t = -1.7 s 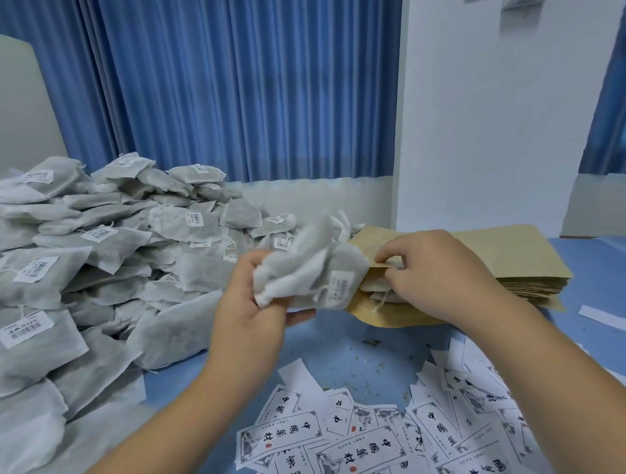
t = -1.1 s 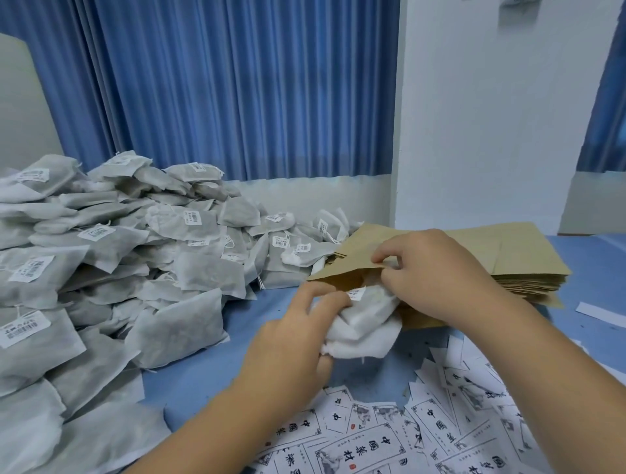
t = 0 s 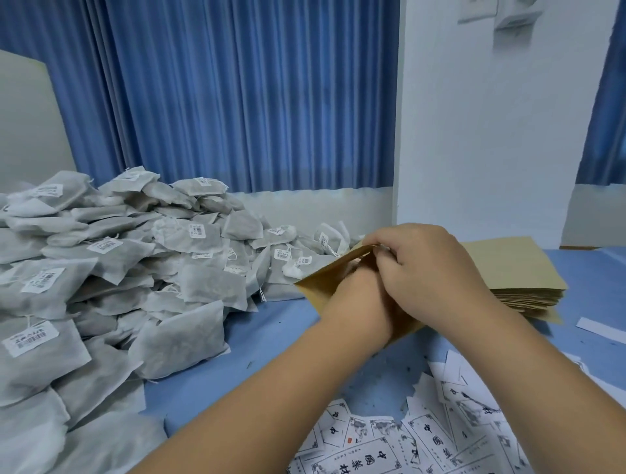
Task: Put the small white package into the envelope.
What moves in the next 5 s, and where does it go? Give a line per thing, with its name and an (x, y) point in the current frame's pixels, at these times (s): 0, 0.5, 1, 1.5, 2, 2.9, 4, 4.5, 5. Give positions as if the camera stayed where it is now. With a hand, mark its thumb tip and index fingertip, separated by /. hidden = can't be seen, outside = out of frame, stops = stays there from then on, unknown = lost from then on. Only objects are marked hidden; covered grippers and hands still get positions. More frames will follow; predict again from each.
kraft paper envelope: (347, 274) (360, 288) (359, 285) (360, 285) (369, 278) (372, 265) (384, 250) (379, 270) (389, 273)
small white package: (181, 340) (181, 340) (200, 337) (232, 347) (300, 318) (402, 313) (373, 278) (349, 282) (371, 280)
right hand: (381, 246)/(357, 245) (377, 268)/(353, 263) (381, 279)/(356, 269) (383, 279)/(356, 274) (388, 271)/(361, 269) (393, 260)/(369, 258) (401, 242)/(384, 236) (385, 300)/(371, 300) (400, 310)/(393, 307)

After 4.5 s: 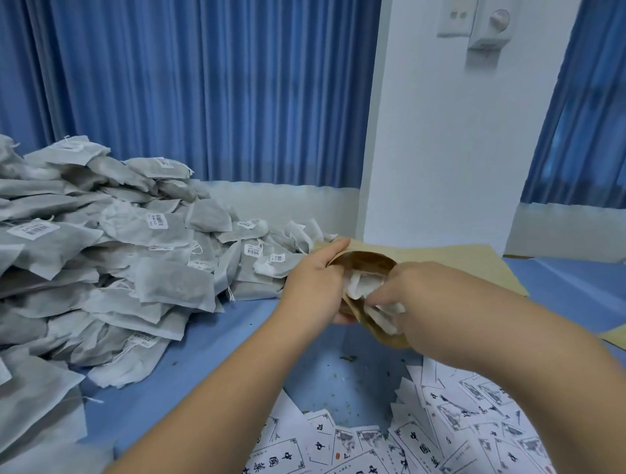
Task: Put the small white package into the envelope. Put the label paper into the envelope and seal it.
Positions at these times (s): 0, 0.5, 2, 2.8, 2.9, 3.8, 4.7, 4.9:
kraft paper envelope: (372, 274) (381, 277) (415, 297) (414, 298) (416, 298) (417, 275) (403, 289) (396, 291)
small white package: (370, 289) (379, 286) (426, 294) (428, 296) (426, 295) hidden (399, 278) (401, 280)
left hand: (334, 272)/(355, 235) (347, 254)/(371, 237) (368, 283)/(395, 270) (372, 288)/(383, 271) (373, 289)/(381, 268) (383, 267)/(399, 248) (360, 257)/(378, 261) (351, 259)/(352, 279)
right hand: (383, 306)/(364, 305) (392, 315)/(381, 312) (408, 387)/(411, 398) (431, 393)/(432, 420) (438, 383)/(431, 397) (392, 301)/(397, 316) (419, 328)/(448, 329) (429, 361)/(427, 312)

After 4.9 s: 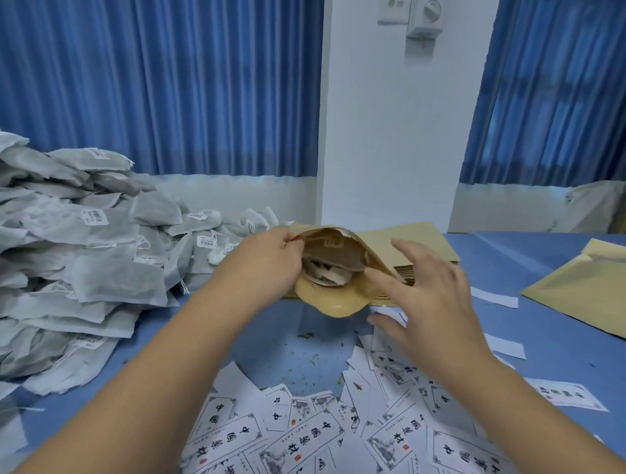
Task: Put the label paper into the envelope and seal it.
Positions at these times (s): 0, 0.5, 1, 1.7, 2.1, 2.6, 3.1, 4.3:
kraft paper envelope: (340, 266) (342, 262) (337, 270) (295, 268) (245, 339) (274, 378) (271, 378) (282, 387)
left hand: (297, 239)/(300, 258) (358, 308)/(363, 273) (324, 331)/(348, 281) (259, 301)/(281, 285) (211, 427)/(259, 389) outside/(273, 430) (172, 469)/outside outside
right hand: (373, 327)/(370, 283) (386, 316)/(389, 318) (390, 305)/(387, 305) (388, 341)/(369, 321) (324, 408)/(302, 401) outside/(300, 469) (317, 460)/(325, 452) (342, 451)/(345, 460)

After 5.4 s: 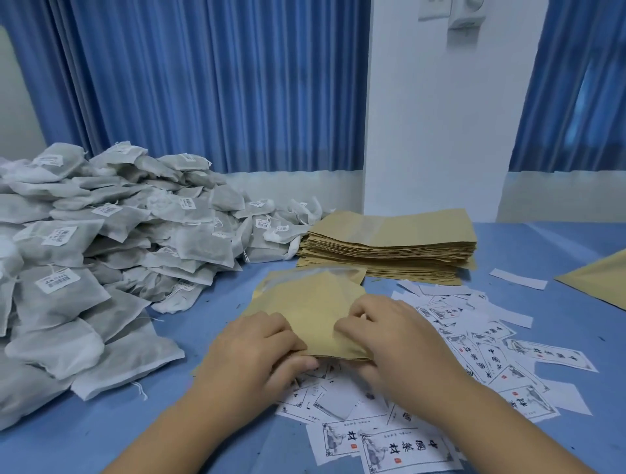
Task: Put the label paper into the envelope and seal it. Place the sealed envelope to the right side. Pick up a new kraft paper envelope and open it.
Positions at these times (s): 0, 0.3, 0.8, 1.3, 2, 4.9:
kraft paper envelope: (308, 311) (308, 311) (310, 287) (521, 284) outside hidden
kraft paper envelope: (393, 228) (393, 228) (393, 228) (393, 228) (393, 228) (335, 241)
left hand: (307, 355)/(300, 359) (247, 335)/(251, 337) (231, 326)/(229, 302) (418, 281)/(436, 279) outside (315, 291)/(323, 262)
right hand: (346, 364)/(339, 341) (348, 338)/(341, 304) (360, 352)/(337, 319) (599, 396)/(570, 334) outside (302, 274)/(302, 247)

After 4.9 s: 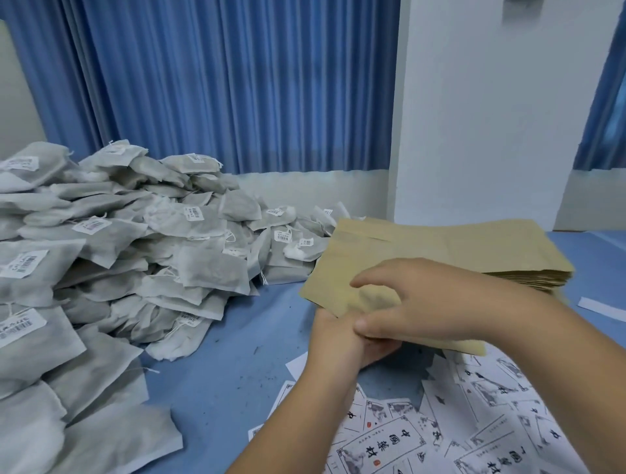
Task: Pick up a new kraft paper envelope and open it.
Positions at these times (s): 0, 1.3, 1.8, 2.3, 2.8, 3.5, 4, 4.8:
kraft paper envelope: (386, 269) (409, 274) (409, 277) (393, 271) (389, 269) (401, 269) (397, 265) (371, 282)
left hand: (358, 334)/(366, 294) (392, 297)/(379, 272) (402, 309)/(383, 281) (386, 285)/(379, 273) (378, 297)/(385, 274) (357, 319)/(374, 297) (347, 320)/(354, 303) (335, 295)/(317, 282)
right hand: (349, 324)/(343, 278) (391, 310)/(387, 305) (399, 311)/(387, 306) (384, 293)/(398, 305) (374, 279)/(385, 289) (348, 315)/(350, 309) (359, 300)/(353, 305) (381, 266)/(359, 275)

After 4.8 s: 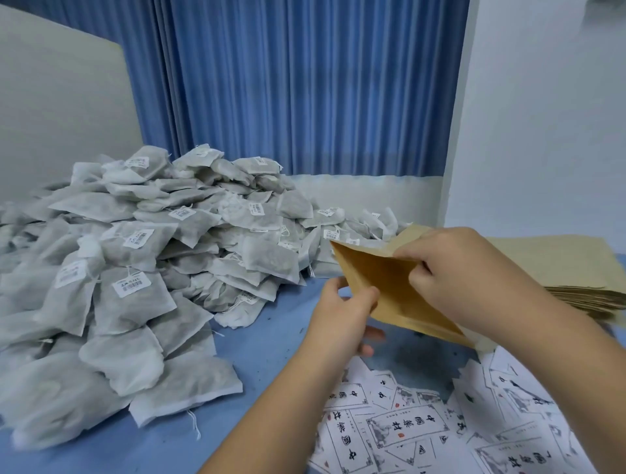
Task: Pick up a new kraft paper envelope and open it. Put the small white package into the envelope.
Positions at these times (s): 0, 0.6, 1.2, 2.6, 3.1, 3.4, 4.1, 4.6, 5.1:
kraft paper envelope: (411, 283) (389, 286) (412, 296) (429, 301) (417, 313) (423, 313) (402, 307) (408, 306) (396, 314)
bunch of small white packages: (156, 374) (146, 374) (192, 354) (368, 302) (381, 309) (372, 294) (374, 303) (358, 315) (359, 325)
left hand: (376, 288)/(361, 275) (220, 359)/(217, 326) (213, 360)/(204, 357) (350, 336)/(359, 304) (370, 301)/(365, 296) (352, 284)/(355, 282) (358, 304)/(350, 298) (219, 324)/(204, 295) (174, 317)/(170, 301)
right hand: (419, 265)/(399, 271) (390, 275)/(366, 280) (407, 279)/(369, 282) (412, 271)/(378, 281) (385, 279)/(345, 272) (390, 275)/(353, 265) (375, 272)/(333, 268) (365, 295)/(332, 282) (365, 298)/(333, 291)

